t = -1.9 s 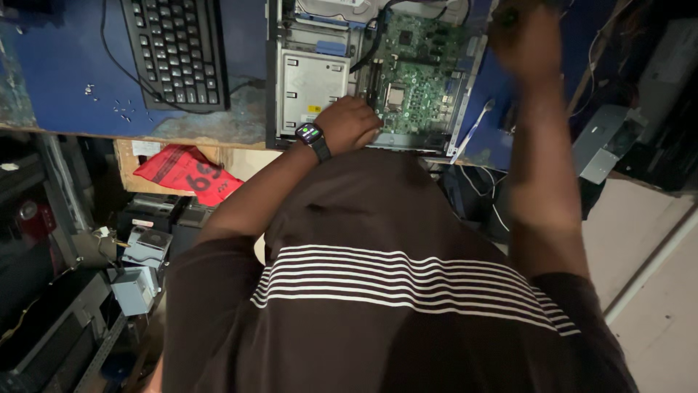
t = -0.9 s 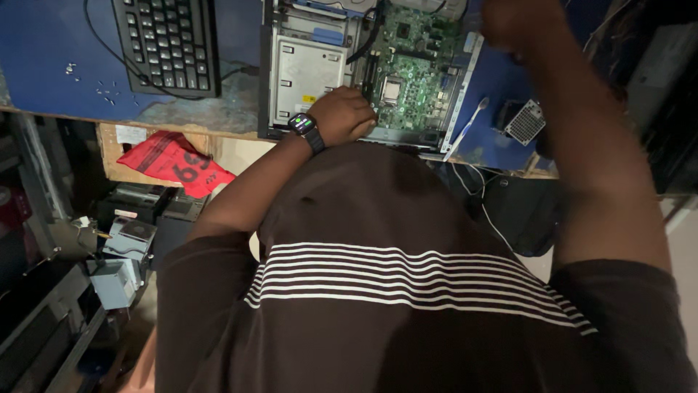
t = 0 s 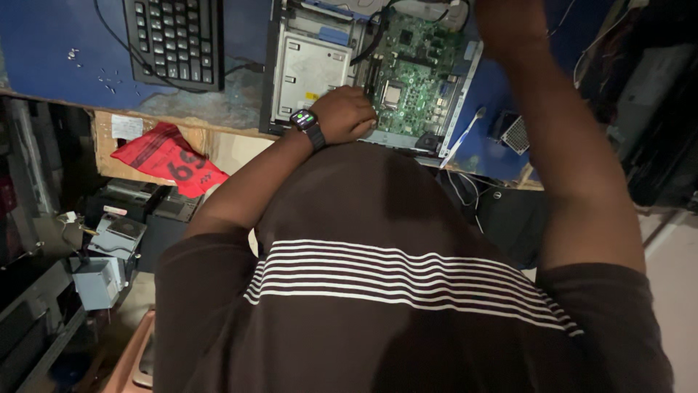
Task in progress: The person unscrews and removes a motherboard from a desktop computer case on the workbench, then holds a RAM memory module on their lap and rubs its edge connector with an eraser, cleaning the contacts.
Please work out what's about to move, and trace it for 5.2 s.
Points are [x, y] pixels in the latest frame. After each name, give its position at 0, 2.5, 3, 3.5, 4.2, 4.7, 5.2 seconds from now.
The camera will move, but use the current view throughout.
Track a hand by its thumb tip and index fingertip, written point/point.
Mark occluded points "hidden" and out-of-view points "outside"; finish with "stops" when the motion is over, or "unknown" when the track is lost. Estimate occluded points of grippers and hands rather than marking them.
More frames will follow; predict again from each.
green-handled screwdriver: hidden hidden [496, 71] [515, 100] [505, 103] stops
left hand: [373, 124]/[368, 121] [364, 134]/[358, 130] [421, 100]/[422, 90] [479, 53]/[485, 48] [492, 53]/[493, 44] [493, 52]/[494, 48] [496, 56]/[496, 51]

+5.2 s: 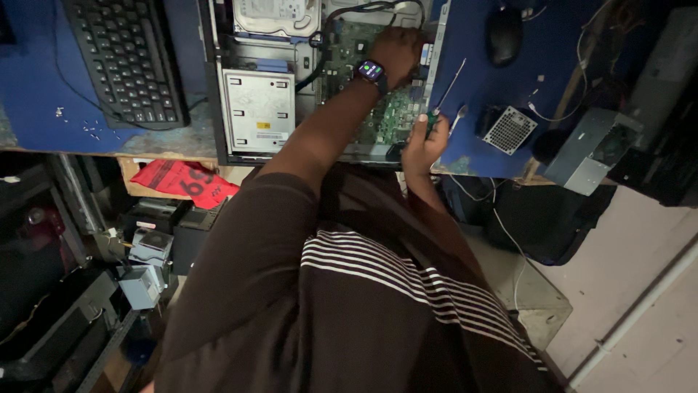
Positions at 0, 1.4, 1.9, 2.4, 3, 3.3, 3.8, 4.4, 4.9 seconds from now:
green-handled screwdriver: [445, 95] [429, 89] [419, 88] [416, 92] [415, 123] [417, 121] [416, 119] [420, 118] [377, 112]
right hand: [424, 109]/[422, 111] [404, 104]/[405, 108] [397, 103]/[402, 112] [397, 104]/[402, 113] [393, 131]/[395, 135] [396, 131]/[399, 132] [397, 129]/[399, 134] [400, 131]/[403, 133] [378, 135]/[386, 119]

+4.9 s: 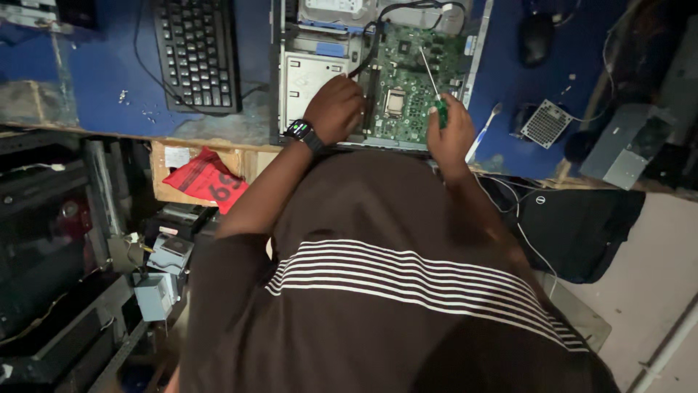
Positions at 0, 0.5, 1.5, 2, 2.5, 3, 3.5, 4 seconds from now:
green-handled screwdriver: [434, 86] [429, 86] [433, 88] [432, 86] [433, 88] [430, 93] [395, 96] [410, 78]
hard drive in blue caddy: [335, 9] [335, 9] [348, 14] [334, 21] outside [181, 15] [212, 20] [212, 20]
left hand: [358, 112]/[362, 105] [329, 43]/[334, 24] outside [311, 1]/outside outside [201, 21]/[176, 5] [419, 118]/[410, 84] [410, 101]/[429, 68]
right hand: [434, 109]/[443, 93] [431, 110]/[439, 97] [434, 110]/[443, 96] [432, 108]/[441, 92] [433, 109]/[441, 94] [429, 112]/[437, 99] [405, 130]/[403, 112] [457, 46]/[453, 35]

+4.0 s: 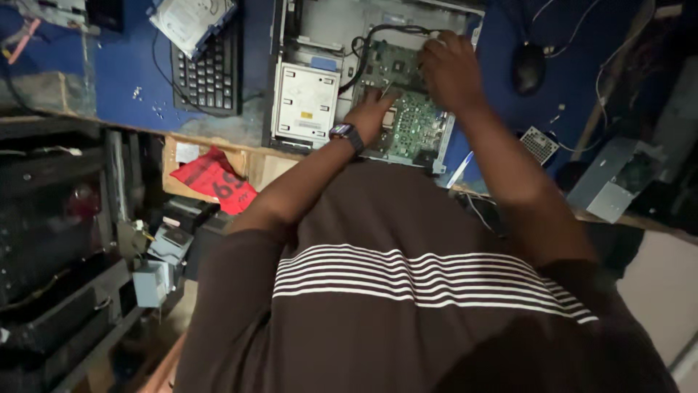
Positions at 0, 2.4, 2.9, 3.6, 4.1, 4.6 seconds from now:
green-handled screwdriver: [384, 94] [401, 102] [403, 101] [384, 97] [283, 137] [280, 128]
left hand: [383, 116]/[402, 86] [416, 93]/[395, 54] [421, 93]/[405, 51] [391, 122]/[405, 81] [295, 105]/[268, 80] [306, 112]/[286, 84]

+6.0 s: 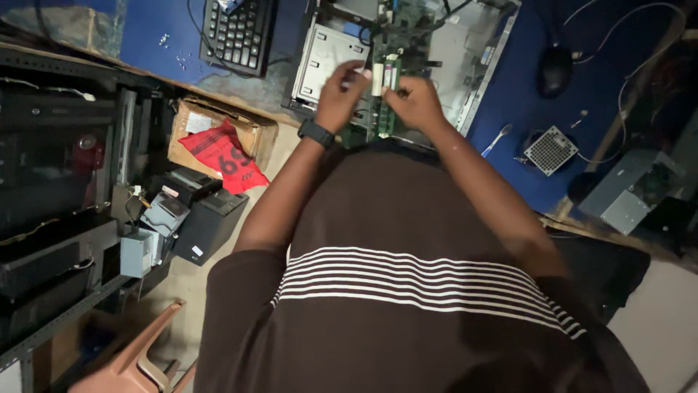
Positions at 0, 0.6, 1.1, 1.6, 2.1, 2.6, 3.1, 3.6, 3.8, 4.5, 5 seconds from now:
green motherboard: [401, 74] [407, 69] [408, 71] [409, 64] [408, 68] [395, 58] [414, 73] [437, 120] [419, 128] [386, 108] [367, 132]
black drive cable bundle: [420, 29] [403, 17] [400, 5] [402, 4] [379, 4] hidden hidden hidden [357, 21] stops
left hand: [373, 64]/[368, 52] [402, 56]/[390, 67] [400, 48]/[388, 65] [395, 38]/[388, 56] [395, 40]/[386, 56] [383, 37]/[374, 57] [381, 47]/[389, 61] [401, 108]/[412, 106] [397, 124]/[405, 122] [365, 93]/[379, 105] [339, 113]/[355, 128]
right hand: [378, 86]/[386, 91] [381, 21]/[388, 7] [371, 4]/outside outside [369, 20]/outside [468, 68]/[469, 60] [471, 100]/[469, 91] [478, 151]/[471, 140] [470, 167]/[463, 156] [356, 246]/[349, 247] [267, 257]/[263, 255]

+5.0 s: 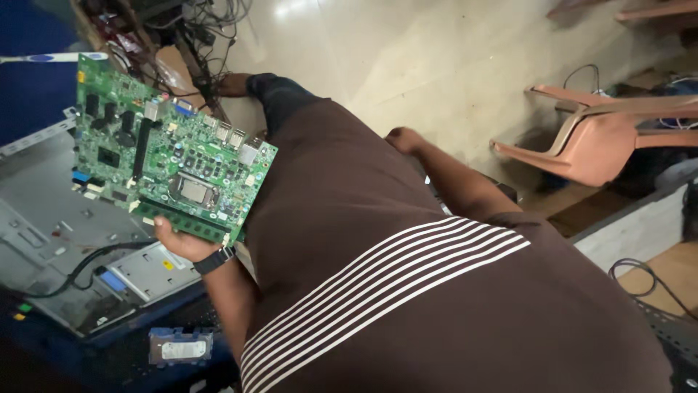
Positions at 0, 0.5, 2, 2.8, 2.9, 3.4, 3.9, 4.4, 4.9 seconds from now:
green motherboard: [166, 155] [251, 106] [565, 172] [540, 117] [527, 110] [489, 147] [432, 163] [392, 159] [360, 141]
peach plastic armchair: hidden hidden outside outside outside [667, 62] [607, 84] [580, 81] [624, 110]
left hand: [157, 221]/[163, 184] [218, 164]/[220, 125] outside outside outside outside outside outside [542, 90]/[535, 100]
right hand: [372, 138]/[378, 137] [416, 173]/[422, 166] [574, 144]/[566, 155] [556, 78]/[544, 92] [538, 75]/[528, 89] [472, 134]/[468, 141] [418, 144]/[413, 157] [387, 128]/[377, 146] [373, 109]/[359, 117]

